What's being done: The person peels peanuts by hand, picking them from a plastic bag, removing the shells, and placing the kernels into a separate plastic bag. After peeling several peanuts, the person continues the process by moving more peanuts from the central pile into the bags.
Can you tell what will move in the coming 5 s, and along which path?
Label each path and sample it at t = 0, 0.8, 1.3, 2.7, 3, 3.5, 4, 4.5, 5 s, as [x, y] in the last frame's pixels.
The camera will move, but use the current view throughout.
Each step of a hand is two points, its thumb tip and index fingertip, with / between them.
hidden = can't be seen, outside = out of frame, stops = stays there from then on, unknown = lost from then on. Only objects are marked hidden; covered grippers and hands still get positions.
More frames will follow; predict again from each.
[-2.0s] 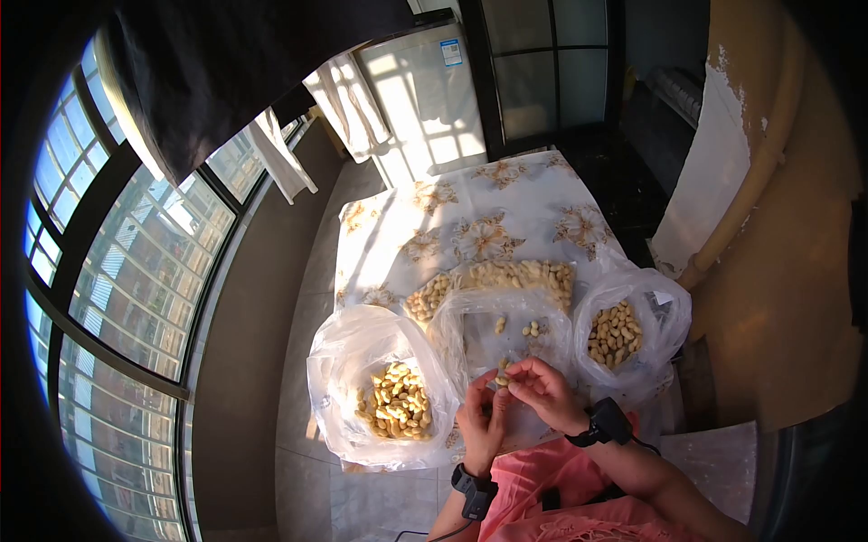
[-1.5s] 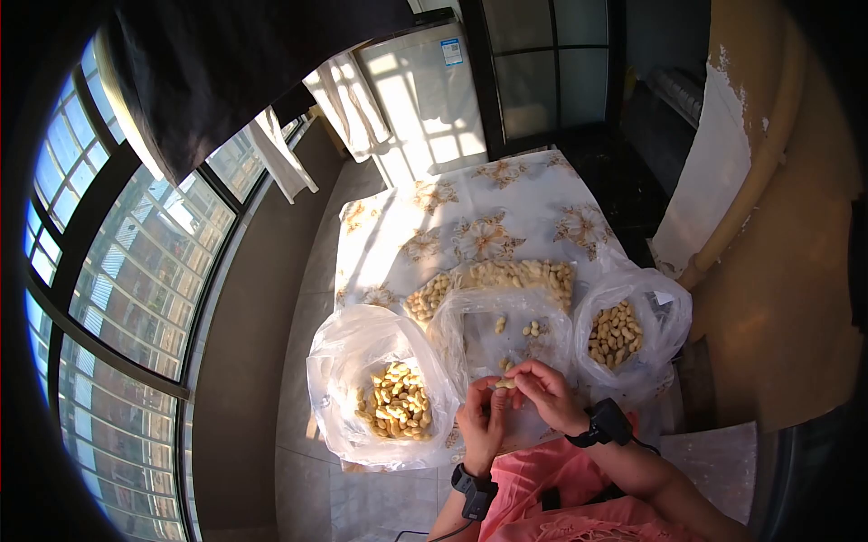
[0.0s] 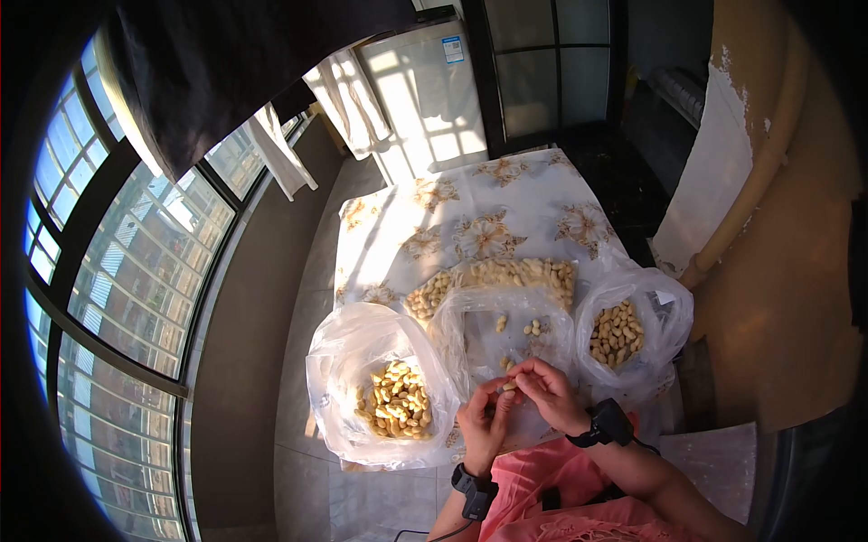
peanut in shell: [509, 386] [505, 391] [504, 391] [502, 389] [503, 388] [499, 404] [392, 421] [383, 412] hidden
left hand: [511, 391]/[505, 380] [501, 388]/[494, 388] [500, 388]/[495, 389] [500, 388]/[495, 386] [500, 389]/[497, 388] [494, 406]/[490, 403] [409, 418]/[406, 420] [405, 414]/[391, 408] [511, 380]/[490, 365]

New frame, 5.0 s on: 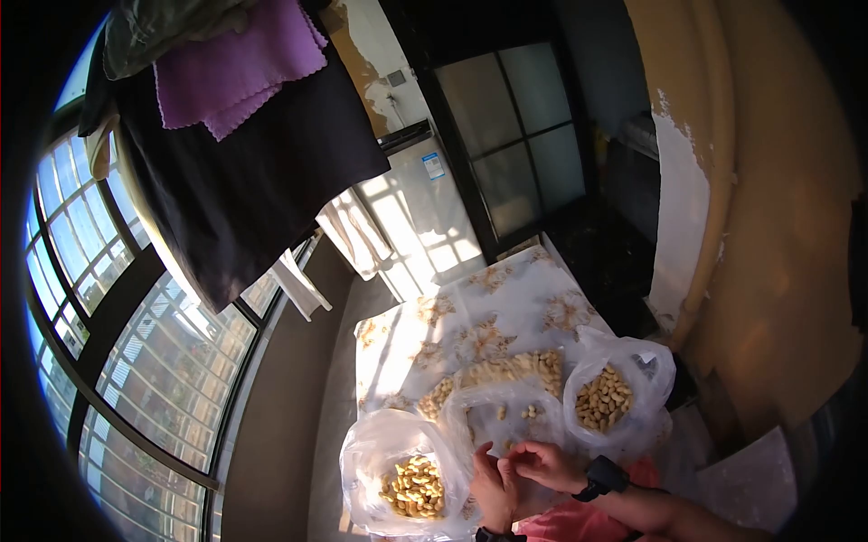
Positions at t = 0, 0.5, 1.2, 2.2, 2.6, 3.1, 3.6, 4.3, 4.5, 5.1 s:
left hand: [508, 455]/[490, 446] [508, 463]/[491, 450] [503, 463]/[501, 455] [507, 460]/[503, 458] [506, 459]/[502, 457] [501, 459]/[503, 459] [503, 459]/[502, 456] [494, 458]/[498, 456] stops
right hand: [513, 465]/[507, 457] [506, 481]/[500, 470] [509, 469]/[507, 461] [514, 460]/[510, 452] [514, 458]/[509, 450] [514, 457]/[507, 449] [514, 457]/[507, 450] [509, 462]/[505, 453] stops

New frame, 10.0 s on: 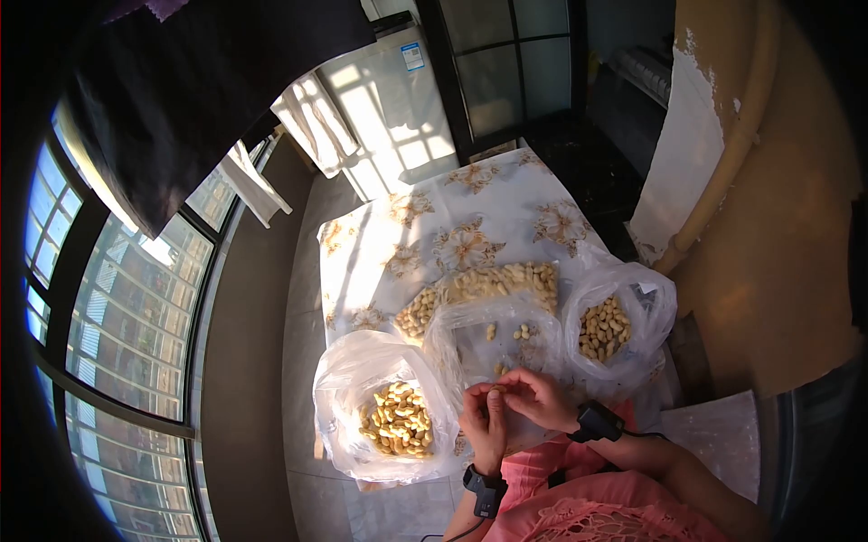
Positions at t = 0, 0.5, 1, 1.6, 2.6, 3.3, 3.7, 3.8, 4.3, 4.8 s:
peanut in shell: [499, 389] [495, 386] [499, 385] [500, 385] [502, 399] [384, 441] hidden hidden hidden hidden
left hand: [495, 389]/[492, 386] [488, 390]/[486, 379] [489, 391]/[486, 373] [489, 390]/[489, 374] [497, 398]/[494, 392] [393, 437]/[388, 437] [493, 428]/[479, 418] [516, 427]/[506, 412] [507, 427]/[506, 427] [524, 405]/[520, 400]
right hand: [504, 399]/[499, 383] [504, 394]/[501, 384] [509, 387]/[501, 384] [510, 385]/[502, 383] [522, 376]/[504, 381] [528, 383]/[519, 388] [538, 380]/[532, 379] [540, 380]/[534, 379] [527, 393]/[526, 386] [532, 387]/[527, 376]

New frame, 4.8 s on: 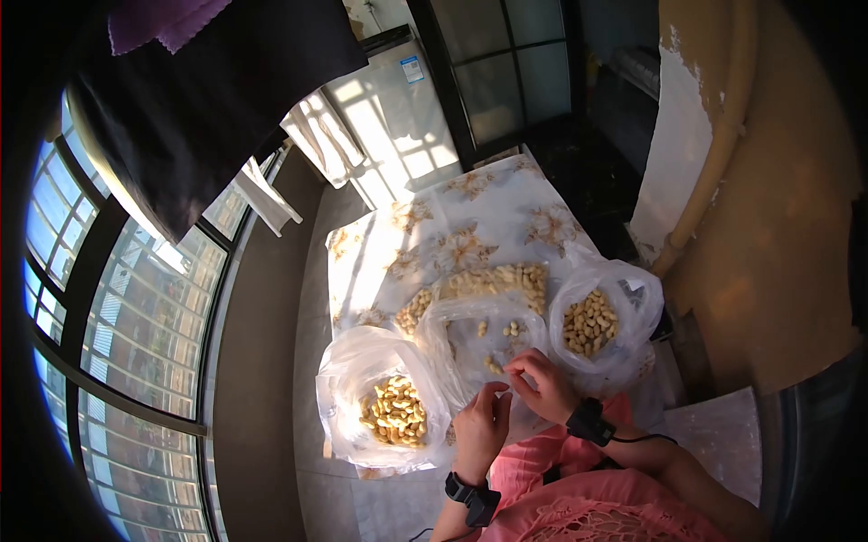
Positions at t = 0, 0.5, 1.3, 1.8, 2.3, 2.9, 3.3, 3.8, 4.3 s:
small bunch of peanuts: [511, 329] [512, 339] [512, 356] [512, 356] [511, 358] [509, 360] [508, 362] [510, 352] hidden
left hand: [508, 396]/[504, 391] [490, 343]/[481, 332] [478, 364]/[473, 364] [489, 362]/[481, 360] [486, 364]/[481, 365] [489, 358]/[486, 355] [493, 370]/[489, 360] [487, 368]/[490, 367] [482, 368]/[488, 368]
right hand: [516, 379]/[510, 368] [508, 351]/[498, 331] [511, 356]/[508, 350] [512, 361]/[507, 351] [503, 373]/[499, 366] [501, 364]/[497, 356] [505, 368]/[495, 356] [509, 358]/[500, 345] [506, 365]/[499, 360]

